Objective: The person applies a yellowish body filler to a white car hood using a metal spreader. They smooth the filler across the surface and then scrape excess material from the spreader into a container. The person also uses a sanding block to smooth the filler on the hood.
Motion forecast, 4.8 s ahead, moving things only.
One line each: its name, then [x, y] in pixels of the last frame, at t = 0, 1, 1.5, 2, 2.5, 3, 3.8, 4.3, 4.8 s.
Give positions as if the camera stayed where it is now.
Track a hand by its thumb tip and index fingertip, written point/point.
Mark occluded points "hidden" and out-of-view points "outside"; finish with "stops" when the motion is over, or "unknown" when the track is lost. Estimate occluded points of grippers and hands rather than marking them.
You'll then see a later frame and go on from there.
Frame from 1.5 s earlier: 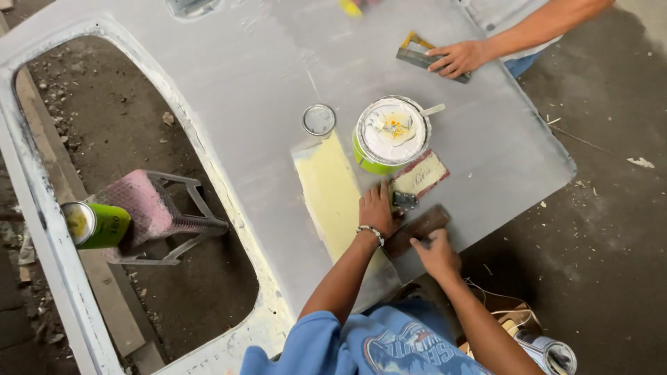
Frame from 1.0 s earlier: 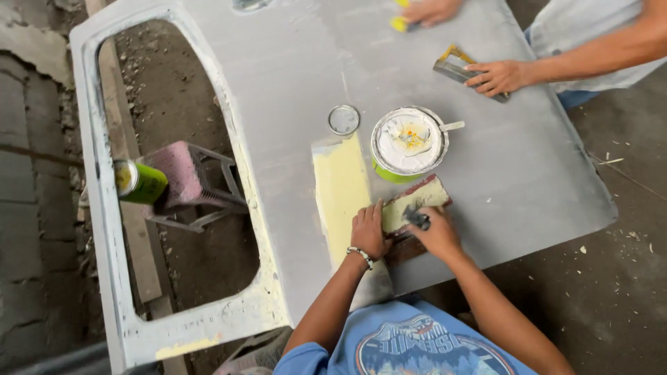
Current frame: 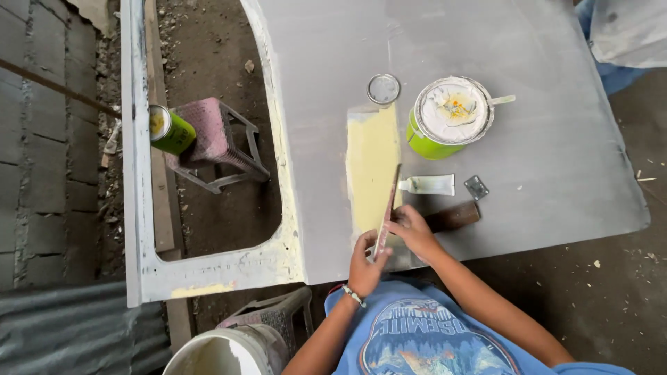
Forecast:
sandpaper sheet: [388, 214] [384, 206] [383, 200] [379, 194] stops
brown sanding block: [451, 218] [465, 213] [417, 205] [382, 188] [377, 180] [382, 181] [397, 183] [386, 174] [384, 182]
white hardener tube: [427, 185] [427, 185] [427, 185] [427, 185] [432, 176] [444, 182] [465, 95] [559, 143] [559, 143]
large open green can of filler: [449, 117] [449, 117] [449, 117] [449, 117] [449, 117] [449, 117] [449, 117] [475, 114] [514, 136]
left hand: [391, 254]/[376, 233] [366, 181]/[358, 170] [375, 214]/[364, 203] [376, 220]/[372, 216] [409, 190]/[407, 174] [423, 181]/[425, 176] [437, 111]/[421, 86] [431, 115]/[438, 114] [422, 120]/[398, 97]
right hand: [390, 223]/[392, 215] [418, 225]/[422, 205] [417, 224]/[427, 194] [375, 197]/[401, 176] [380, 202]/[404, 176] [383, 204]/[402, 180] [383, 201]/[411, 171] [382, 196]/[404, 174] [371, 195]/[395, 164]

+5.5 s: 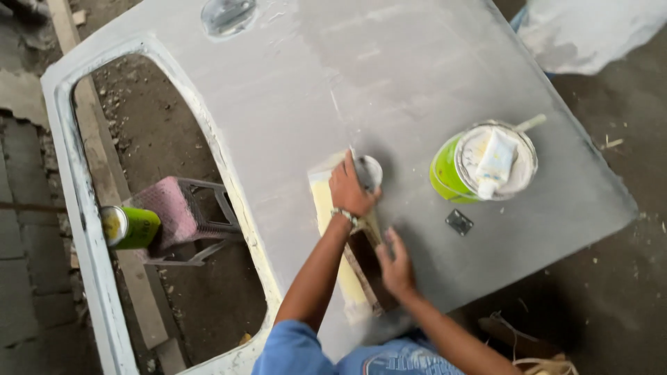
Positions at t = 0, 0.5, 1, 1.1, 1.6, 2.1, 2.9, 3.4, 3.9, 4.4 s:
small round metal tin: [367, 173] [465, 320] outside outside outside outside outside outside outside outside
left hand: [378, 189]/[346, 151] [480, 360]/[481, 297] outside outside outside outside outside outside outside outside
right hand: [380, 248]/[390, 228] [500, 323]/[465, 304] outside outside outside outside outside outside outside outside

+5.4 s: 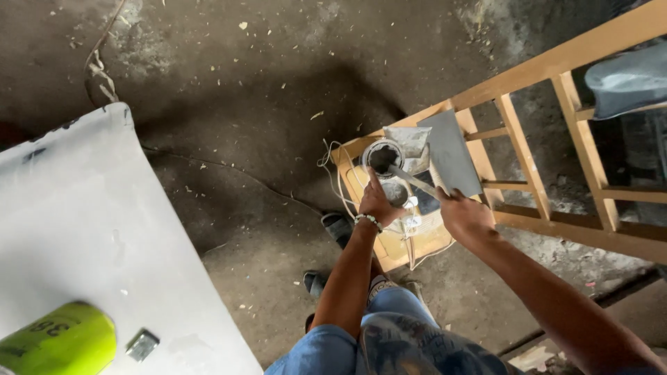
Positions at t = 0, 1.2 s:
long stirring spatula: [417, 182] [423, 157]
right hand: [448, 204]/[441, 184] [459, 165]/[448, 153]

